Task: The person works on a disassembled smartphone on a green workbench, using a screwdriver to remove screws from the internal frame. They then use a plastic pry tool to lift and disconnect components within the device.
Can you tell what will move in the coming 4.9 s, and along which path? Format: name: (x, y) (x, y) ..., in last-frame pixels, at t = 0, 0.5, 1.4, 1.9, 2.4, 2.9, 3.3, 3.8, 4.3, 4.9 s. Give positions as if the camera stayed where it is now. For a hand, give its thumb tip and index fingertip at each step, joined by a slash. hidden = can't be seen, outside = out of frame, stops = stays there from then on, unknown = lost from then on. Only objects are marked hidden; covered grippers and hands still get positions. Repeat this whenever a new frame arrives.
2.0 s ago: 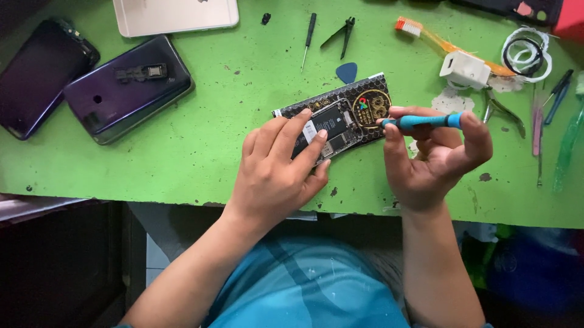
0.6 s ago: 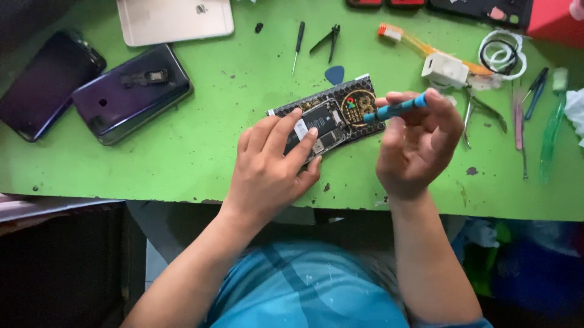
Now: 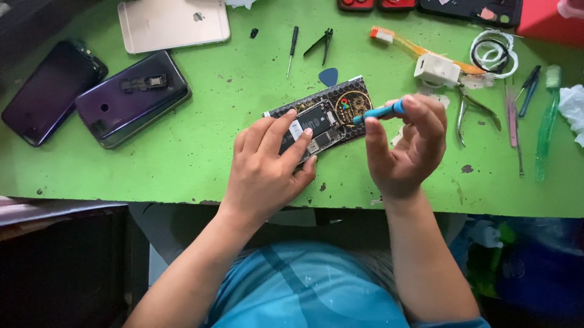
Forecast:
blue precision screwdriver: (378, 112) (378, 112) (383, 113) (381, 112) (383, 113) (384, 116) (397, 109) (382, 111) (376, 113) (371, 119)
right hand: (374, 120)/(404, 105) (376, 120)/(402, 107) (383, 122)/(407, 106) (374, 120)/(408, 106) (371, 120)/(405, 104) (370, 128)/(409, 102) (372, 122)/(432, 94) (362, 122)/(415, 95) (360, 128)/(403, 100) (364, 129)/(396, 108)

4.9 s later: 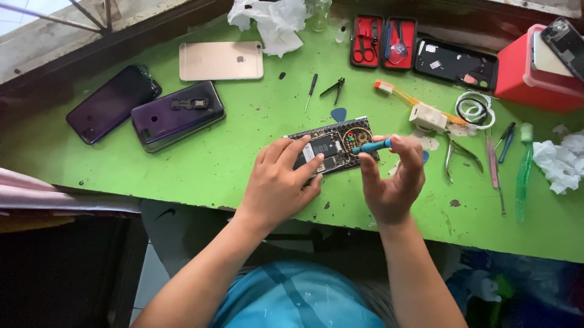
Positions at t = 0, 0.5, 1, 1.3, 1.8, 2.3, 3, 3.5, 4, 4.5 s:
left hand: (318, 174)/(320, 160) (318, 174)/(318, 159) (319, 174)/(319, 156) (317, 174)/(316, 135) (318, 176)/(311, 132) (312, 184)/(299, 164) (310, 182)/(301, 173) stops
right hand: (367, 155)/(393, 140) (371, 155)/(393, 141) (368, 154)/(394, 136) (370, 153)/(397, 137) (362, 154)/(394, 137) (362, 155)/(395, 138) (366, 148)/(406, 140) (362, 149)/(404, 144) (367, 147)/(411, 145) (368, 146)/(412, 141)

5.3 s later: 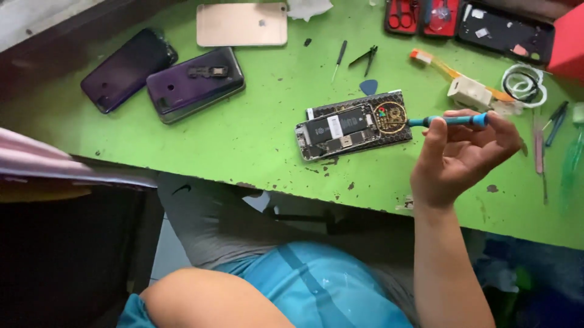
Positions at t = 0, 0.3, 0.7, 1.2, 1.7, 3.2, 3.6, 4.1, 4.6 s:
blue precision screwdriver: (447, 120) (442, 121) (444, 122) (429, 122) (423, 123) (407, 120) (409, 119) (408, 117) (423, 113)
right hand: (443, 121)/(483, 121) (434, 124)/(475, 122) (434, 127)/(483, 130) (418, 128)/(459, 127) (414, 128)/(453, 124) (407, 125)/(427, 117) (408, 123)/(432, 112) (411, 123)/(432, 111) (409, 121)/(449, 106)

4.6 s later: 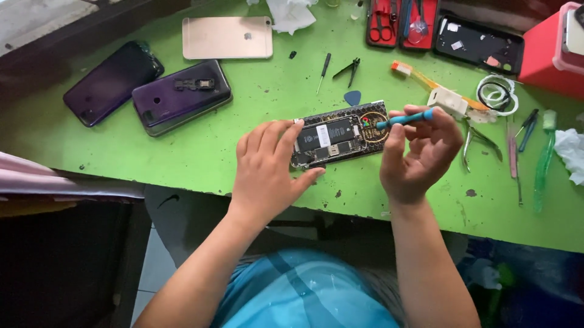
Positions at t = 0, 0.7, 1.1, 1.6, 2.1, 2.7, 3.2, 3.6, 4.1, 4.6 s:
blue precision screwdriver: (405, 119) (391, 112) (389, 112) (374, 107) (373, 104) (378, 104) (380, 102) (395, 103) stops
right hand: (393, 127)/(429, 113) (383, 120)/(419, 106) (384, 118)/(414, 103) (370, 112)/(392, 93) (365, 105)/(393, 92) (372, 108)/(401, 89) (377, 106)/(404, 86) (393, 107)/(427, 90) (389, 108)/(418, 91) (395, 106)/(422, 89)

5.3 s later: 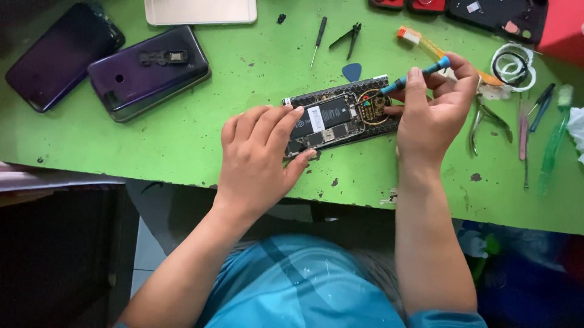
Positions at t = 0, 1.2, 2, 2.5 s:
blue precision screwdriver: (414, 76) (425, 132) (383, 137) (384, 136)
opened smartphone with exposed battery: (319, 123) (348, 99) (341, 126) (341, 126)
left hand: (313, 149)/(297, 113) (361, 134)/(344, 51) (332, 78)/(353, 89) (332, 97)/(350, 86)
right hand: (418, 70)/(442, 61) (427, 131)/(423, 128) (361, 151)/(366, 140) (363, 151)/(368, 141)

